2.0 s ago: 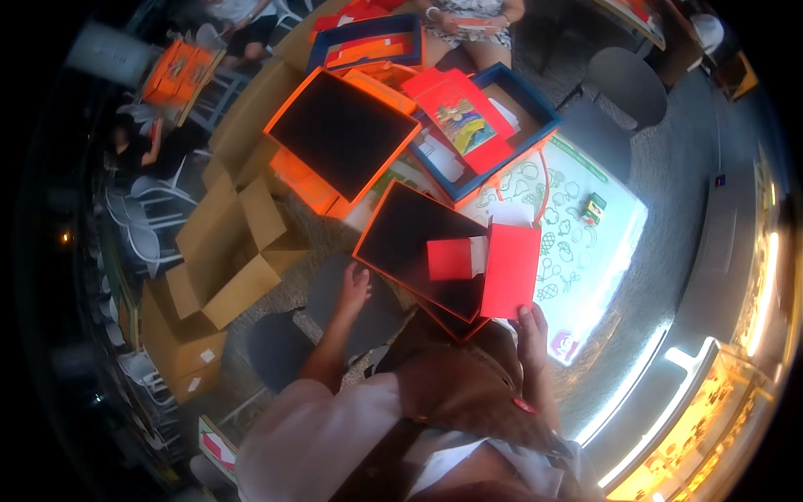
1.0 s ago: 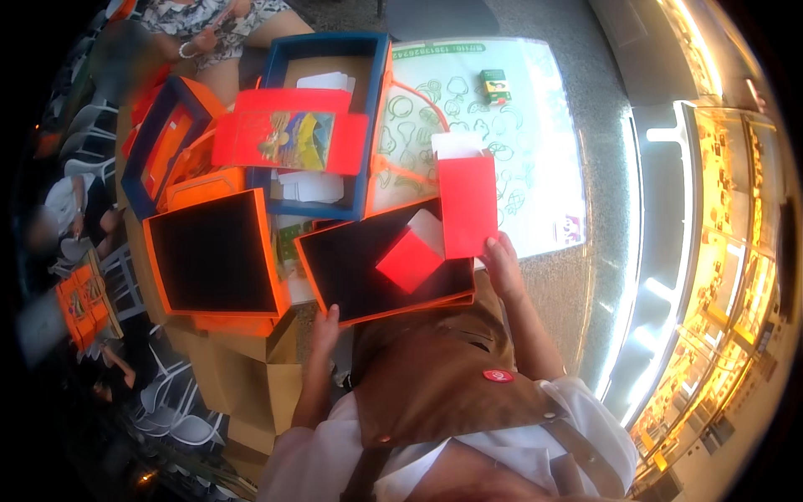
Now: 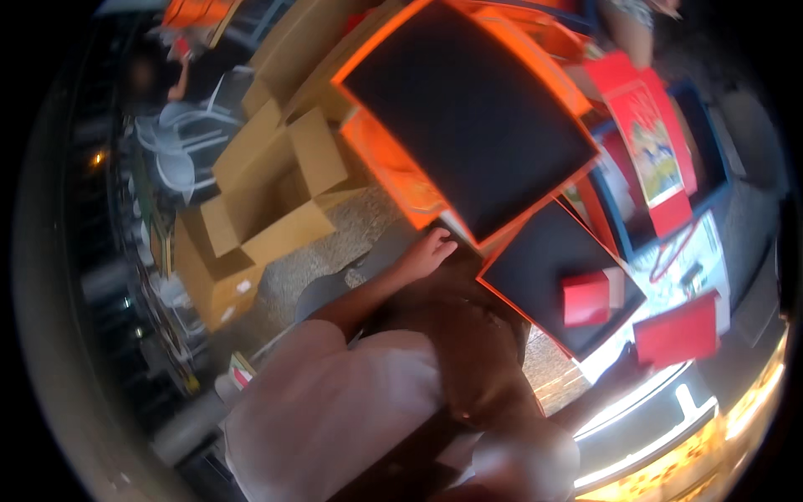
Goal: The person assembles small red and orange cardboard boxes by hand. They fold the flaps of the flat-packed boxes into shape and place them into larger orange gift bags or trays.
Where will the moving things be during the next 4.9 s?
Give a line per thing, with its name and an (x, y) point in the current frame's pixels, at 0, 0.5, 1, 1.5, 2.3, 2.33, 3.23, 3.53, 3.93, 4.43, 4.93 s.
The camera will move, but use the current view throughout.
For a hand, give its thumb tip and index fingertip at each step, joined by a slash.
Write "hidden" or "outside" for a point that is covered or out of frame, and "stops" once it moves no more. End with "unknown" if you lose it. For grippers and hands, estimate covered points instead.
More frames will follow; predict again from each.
tall red carton: (676, 333) (721, 249) (690, 217) (694, 253) (482, 209) (451, 204) (315, 119) (279, 82) hidden hidden hidden
orange tray with black lining: (467, 119) (467, 119) (467, 119) (467, 119) (467, 119) (467, 119) (467, 119) (467, 119) (467, 119) (467, 119) (483, 105)
left hand: (452, 247)/(448, 232) (396, 194)/(397, 186) (359, 103)/(362, 106) (362, 98)/(367, 108) (354, 121)/(349, 107) (352, 125)/(348, 113) (324, 148)/(339, 143) (297, 92)/(303, 85) (261, 179)/(256, 149) (294, 280)/(293, 271) (321, 93)/(317, 71)
right hand: (635, 347)/(645, 347) (664, 277)/(686, 286) (672, 218)/(705, 213) (669, 273)/(687, 273) (482, 302)/(506, 255) (467, 293)/(489, 247) (392, 209)/(405, 185) (413, 222)/(426, 202) (429, 239)/(437, 227) (524, 271)/(534, 238) (533, 221)/(531, 203)

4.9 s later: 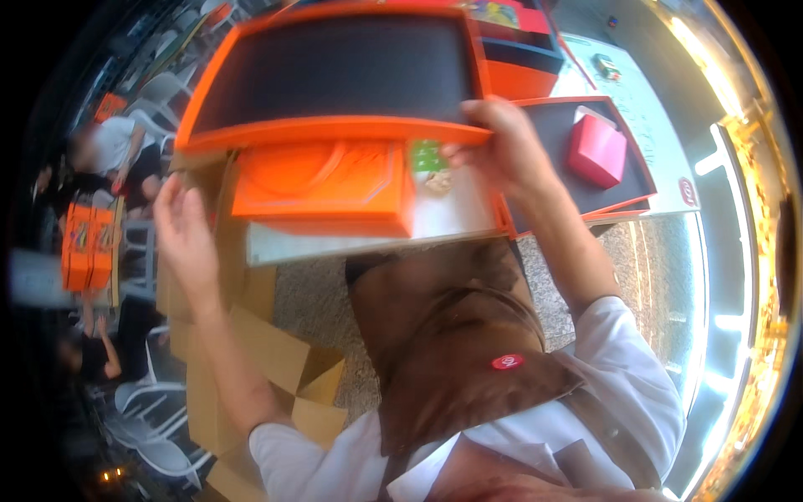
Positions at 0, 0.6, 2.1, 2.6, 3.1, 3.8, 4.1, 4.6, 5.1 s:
small red cube carton: (597, 151) (597, 151) (597, 151) (597, 151) (597, 151) (593, 153) (547, 142) (309, 254) (209, 274)
orange tray with black lining: (341, 78) (664, 97) (647, 122) stops
orange gift box with handles: (326, 182) (338, 124) (329, 127) (334, 117) (344, 116) (338, 119) stops
left hand: (192, 191)/(180, 175) (234, 178)/(235, 172) (205, 163)/(221, 159) (209, 183)/(232, 181) (206, 222)/(220, 213) (208, 273)/(221, 254) (383, 273)/(351, 222) (301, 304)/(266, 265) (200, 293)/(213, 279)
right hand: (476, 100)/(459, 105) (678, 149)/(670, 142) (382, 117)/(377, 93) (457, 114)/(463, 121) (591, 119)/(588, 105) (616, 148)/(617, 141) (580, 180)/(583, 172) (540, 220)/(529, 182) (548, 171)/(535, 160)

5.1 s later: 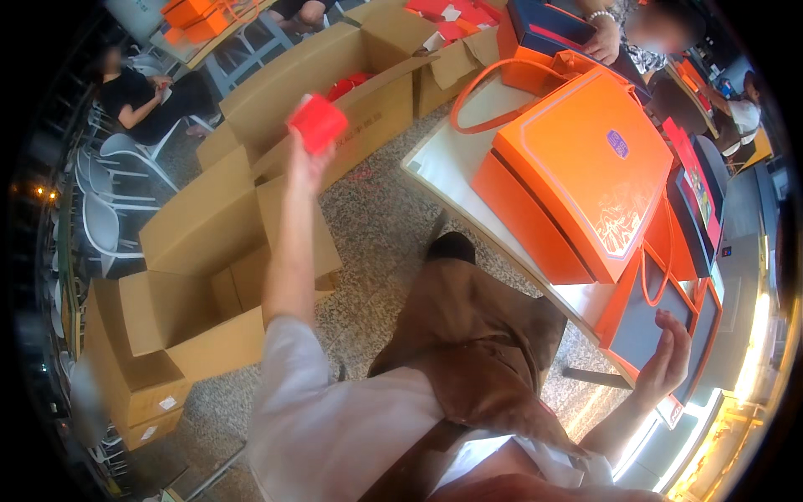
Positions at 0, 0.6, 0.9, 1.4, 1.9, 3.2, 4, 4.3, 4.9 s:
red carton with printed picture: (694, 179) (694, 179) (687, 168) (717, 225) (646, 261) (637, 309) (593, 309) (612, 327) (596, 359)
left hand: (298, 130)/(315, 130) (390, 206)/(390, 205) (407, 224)/(408, 220) (549, 261)/(559, 234) (599, 270)/(612, 232) (570, 326)/(581, 299) (524, 380)/(532, 344) (534, 394)/(603, 308) (538, 413)/(574, 322)
right hand: (670, 332)/(666, 318) (725, 256)/(732, 245) (695, 207)/(703, 197) (724, 279)/(723, 269) (638, 315)/(659, 297) (628, 343)/(642, 332) (592, 402)/(610, 389) (599, 404)/(621, 390) (597, 407)/(614, 401)

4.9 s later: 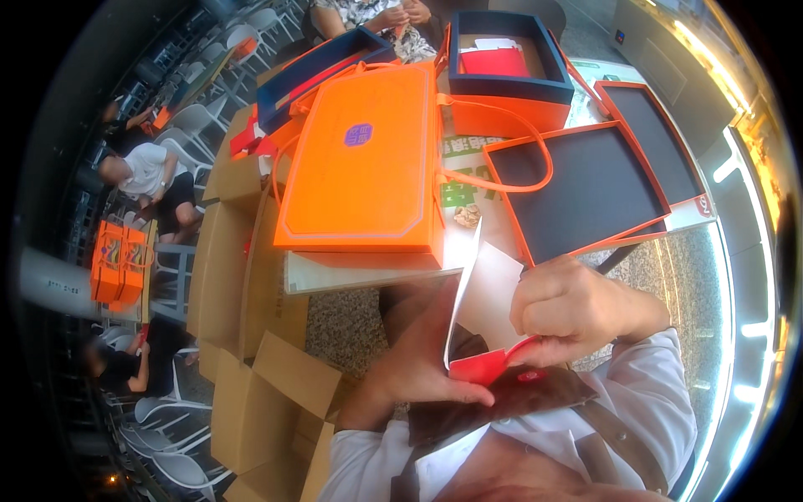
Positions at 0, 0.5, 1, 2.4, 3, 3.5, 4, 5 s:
red carton with printed picture: (486, 314) (438, 296) (436, 287) (421, 254) (442, 251) (452, 250) (465, 261) (463, 317)
left hand: (477, 395)/(460, 293) (459, 354)/(449, 306) (440, 315)/(433, 279) (427, 291)/(413, 268) (426, 291)/(410, 265) (446, 292)/(400, 243) (467, 310)/(410, 244) (439, 320)/(431, 293)
right hand: (518, 356)/(537, 333) (493, 344)/(498, 234) (478, 295)/(482, 236) (474, 270)/(464, 246) (487, 254)/(483, 242) (488, 273)/(497, 209) (510, 265)/(513, 198) (503, 292)/(491, 277)

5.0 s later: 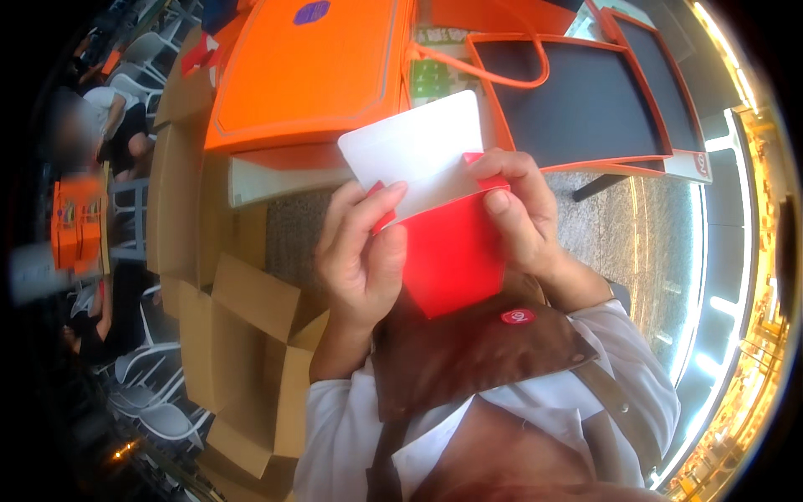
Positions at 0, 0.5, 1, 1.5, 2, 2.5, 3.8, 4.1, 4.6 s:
red carton with printed picture: (437, 226) (436, 241) (435, 237) (438, 233) (444, 234) (457, 235) (471, 193) (441, 204) (417, 244)
left hand: (405, 228)/(395, 192) (417, 251)/(396, 248) (407, 248)/(383, 238) (391, 222)/(345, 168) (380, 171)/(391, 159) (421, 178)/(425, 155) (430, 212)/(406, 140) (411, 209)/(388, 148) (389, 259)/(367, 196)
right hand: (489, 198)/(474, 177) (484, 227)/(491, 218) (488, 241)/(486, 204) (459, 155)/(453, 131) (472, 144)/(454, 147) (474, 149)/(479, 152) (533, 107)/(521, 95) (538, 144)/(505, 116) (460, 205)/(454, 199)

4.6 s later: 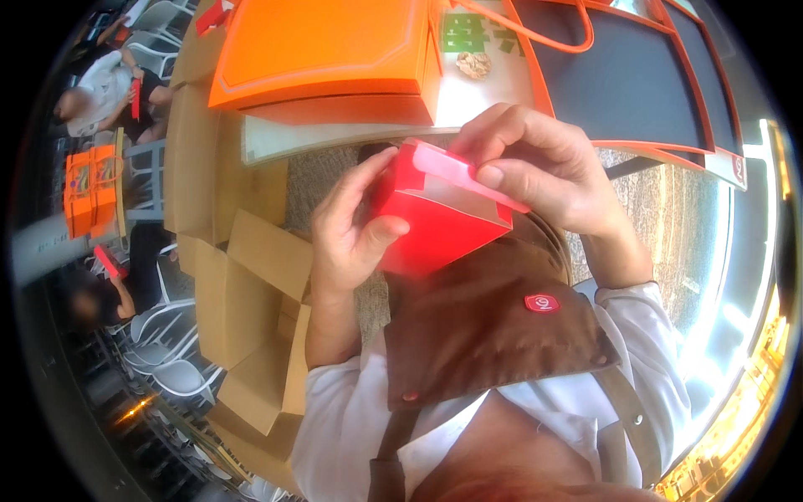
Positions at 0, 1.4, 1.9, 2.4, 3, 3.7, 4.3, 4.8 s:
red carton with printed picture: (439, 211) (444, 212) (430, 203) (429, 200) (422, 214) (420, 214) (391, 197) (388, 204)
left hand: (407, 226)/(387, 154) (439, 216)/(410, 162) (423, 190)/(396, 147) (411, 185)/(376, 136) (395, 178)/(398, 160) (393, 177)/(400, 166) (318, 179)/(329, 161) (335, 196)/(329, 164)
right hand: (491, 171)/(485, 165) (490, 190)/(476, 178) (477, 180)/(467, 157) (470, 173)/(464, 145) (462, 157)/(448, 155) (452, 161)/(447, 164) (423, 199)/(413, 141) (416, 206)/(411, 155)

